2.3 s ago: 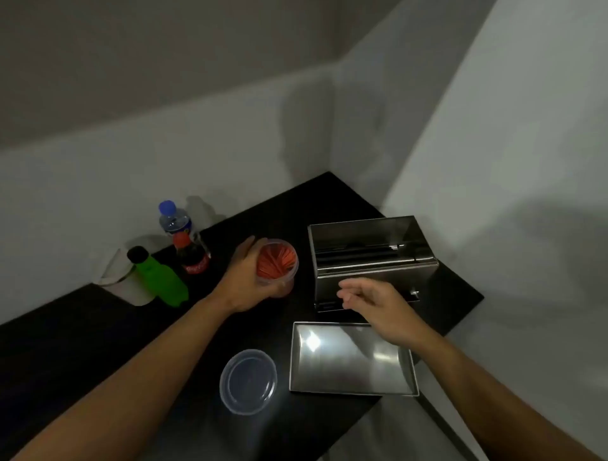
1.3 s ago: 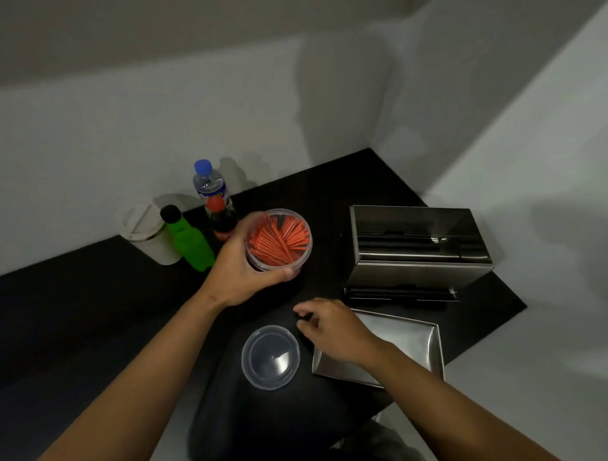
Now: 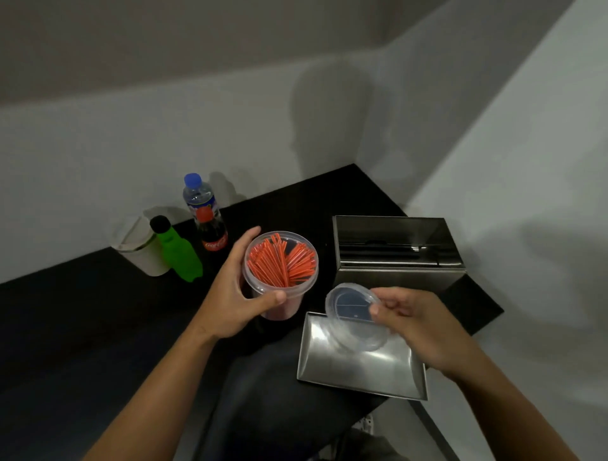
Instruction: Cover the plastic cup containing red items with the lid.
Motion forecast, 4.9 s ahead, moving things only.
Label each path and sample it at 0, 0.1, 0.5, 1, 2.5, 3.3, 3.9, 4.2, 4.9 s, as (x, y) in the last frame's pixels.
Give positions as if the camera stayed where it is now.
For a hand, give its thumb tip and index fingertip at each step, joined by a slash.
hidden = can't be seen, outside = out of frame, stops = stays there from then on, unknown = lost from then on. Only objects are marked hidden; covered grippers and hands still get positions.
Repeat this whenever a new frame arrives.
clear plastic cup of red straws: (280, 273) (295, 273) (344, 296) (358, 292) (371, 298) (368, 305) (363, 303) (362, 298) (384, 268)
clear round plastic lid: (357, 316) (375, 310) (407, 277) (394, 262) (394, 261) (385, 266) (380, 258) (377, 256) (415, 240)
left hand: (286, 291)/(259, 228) (300, 291)/(274, 231) (353, 296)/(340, 246) (370, 277)/(357, 240) (366, 252)/(367, 229) (367, 259)/(364, 233) (338, 236)/(357, 224) (374, 252)/(364, 230) (357, 254)/(358, 239)
right hand: (370, 308)/(361, 293) (389, 305)/(377, 294) (413, 304)/(409, 285) (400, 291)/(391, 267) (403, 286)/(397, 255) (386, 277)/(378, 252) (402, 281)/(394, 257) (392, 284)/(392, 256) (413, 276)/(422, 246)

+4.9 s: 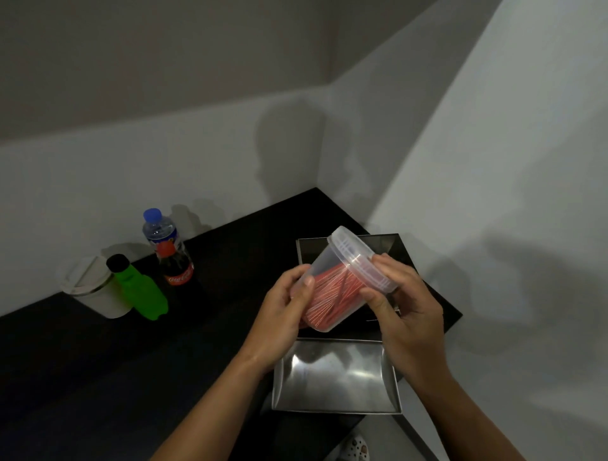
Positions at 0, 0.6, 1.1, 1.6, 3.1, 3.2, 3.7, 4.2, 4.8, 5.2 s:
clear plastic cup of red straws: (340, 287) (333, 300) (331, 292) (331, 295) (334, 273) (335, 276) (339, 278) (330, 284) (334, 289) (331, 303)
clear round plastic lid: (362, 259) (364, 292) (361, 285) (360, 288) (365, 258) (366, 259) (365, 260) (355, 263) (358, 269) (352, 288)
left hand: (312, 276)/(316, 261) (322, 273)/(325, 270) (325, 256)/(326, 266) (321, 260)/(325, 269) (326, 259)/(316, 245) (325, 257)/(323, 250) (318, 244)/(332, 255) (318, 264)/(315, 265) (319, 268)/(324, 271) (313, 275)/(322, 279)
right hand: (366, 292)/(372, 263) (352, 283)/(357, 239) (350, 278)/(356, 232) (347, 288)/(352, 238) (361, 261)/(363, 224) (361, 265)/(365, 221) (360, 264)/(361, 219) (349, 266)/(352, 230) (350, 272)/(354, 229) (363, 267)/(348, 267)

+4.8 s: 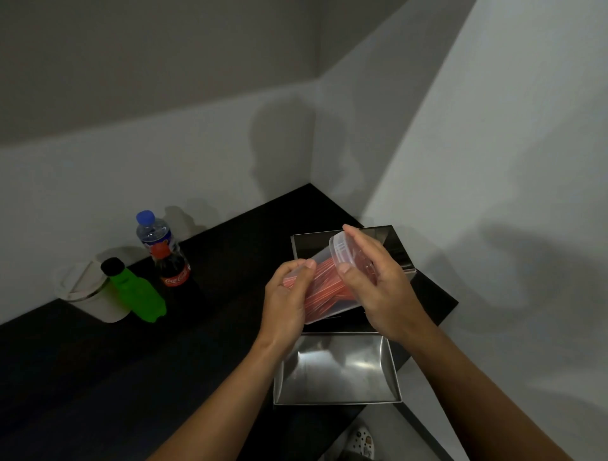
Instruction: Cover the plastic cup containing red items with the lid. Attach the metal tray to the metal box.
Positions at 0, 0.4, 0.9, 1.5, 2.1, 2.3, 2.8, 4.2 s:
clear plastic cup of red straws: (329, 282) (327, 296) (337, 300) (254, 314) (230, 328) (229, 328) stops
clear round plastic lid: (351, 261) (347, 281) (340, 292) (253, 305) (229, 320) (227, 320) (221, 318) (221, 318)
shiny metal tray: (337, 369) (337, 369) (337, 369) (337, 369) (337, 369) (337, 369) (336, 368) (383, 321)
left hand: (312, 261)/(318, 265) (307, 268)/(317, 273) (323, 293)/(324, 268) (230, 292)/(235, 292) (206, 310)/(209, 312) (210, 304)/(204, 296) (310, 348)/(298, 323) (378, 309)/(369, 270)
right hand: (343, 264)/(345, 222) (357, 259)/(342, 259) (369, 263)/(357, 291) (273, 299)/(269, 300) (247, 313)/(248, 315) (259, 308)/(267, 299) (359, 317)/(361, 305) (432, 315)/(424, 334)

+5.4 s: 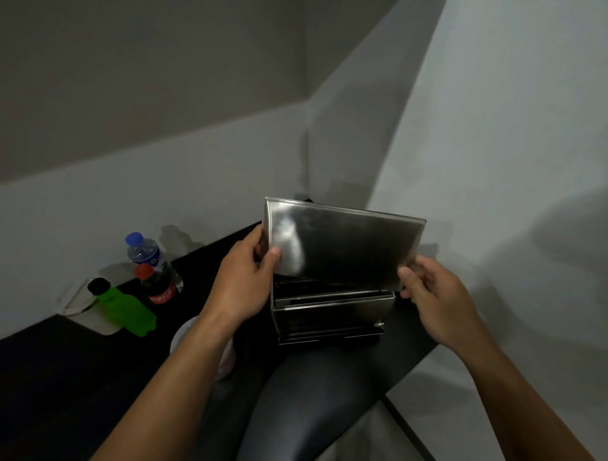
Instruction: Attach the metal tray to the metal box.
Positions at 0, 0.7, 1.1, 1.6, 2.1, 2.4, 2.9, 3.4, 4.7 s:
shiny metal tray: (340, 247) (320, 265) (320, 273) (326, 267) (327, 266) (327, 265) (326, 264) (329, 263) (330, 275)
left hand: (276, 247)/(286, 234) (276, 266)/(274, 270) (277, 273)/(276, 277) (284, 269)/(282, 261) (286, 269)/(277, 254) (291, 277)/(282, 250) (309, 302)/(307, 265) (345, 303)/(352, 256) (321, 299)/(319, 263)
right hand: (402, 271)/(396, 266) (371, 260)/(367, 266) (369, 268)/(369, 271) (373, 263)/(372, 272) (377, 264)/(382, 279) (375, 265)/(379, 280) (360, 283)/(363, 254) (362, 299)/(372, 251) (370, 300)/(376, 266)

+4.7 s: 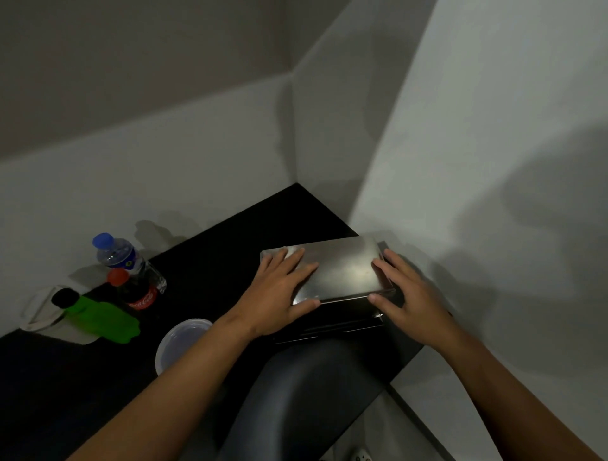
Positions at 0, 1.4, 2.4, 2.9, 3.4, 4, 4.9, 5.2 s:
shiny metal tray: (327, 271) (323, 273) (294, 231) (272, 194) (266, 180) stops
metal dispenser box: (331, 315) (326, 315) (304, 269) (286, 231) (280, 213) stops
left hand: (318, 299)/(314, 259) (279, 300)/(265, 264) (265, 260)/(250, 236) (249, 223)/(227, 209) (245, 205)/(224, 194) stops
right hand: (371, 296)/(375, 258) (360, 292)/(375, 252) (328, 236)/(344, 212) (304, 195)/(305, 183) (298, 180)/(298, 170) stops

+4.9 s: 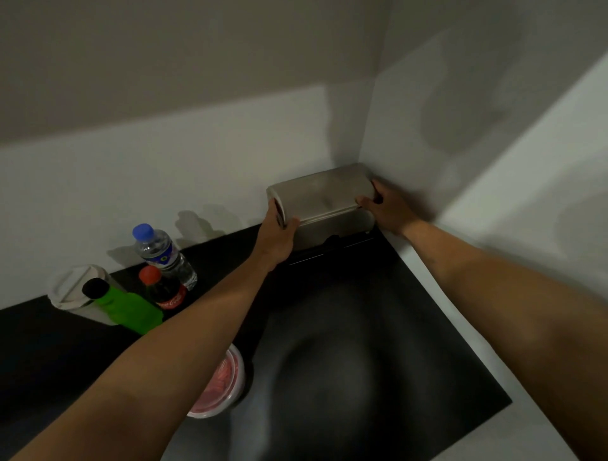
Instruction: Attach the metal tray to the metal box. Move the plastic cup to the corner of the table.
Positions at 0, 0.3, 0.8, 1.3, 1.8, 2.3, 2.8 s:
clear plastic cup of red straws: (220, 384) (220, 384) (220, 384) (220, 384) (195, 390) (217, 357) (232, 289)
clear round plastic lid: (217, 382) (217, 382) (217, 382) (217, 382) (193, 385) (216, 350) (231, 280)
left hand: (296, 217)/(273, 199) (296, 217)/(275, 199) (281, 234)/(273, 213) (220, 320)/(228, 297) (179, 393)/(184, 345) (207, 374)/(202, 325) (226, 299)/(227, 269)
right hand: (360, 200)/(361, 190) (360, 201)/(362, 190) (364, 214)/(373, 198) (298, 324)/(302, 294) (215, 412)/(225, 363) (228, 380)/(246, 332) (244, 298)/(247, 269)

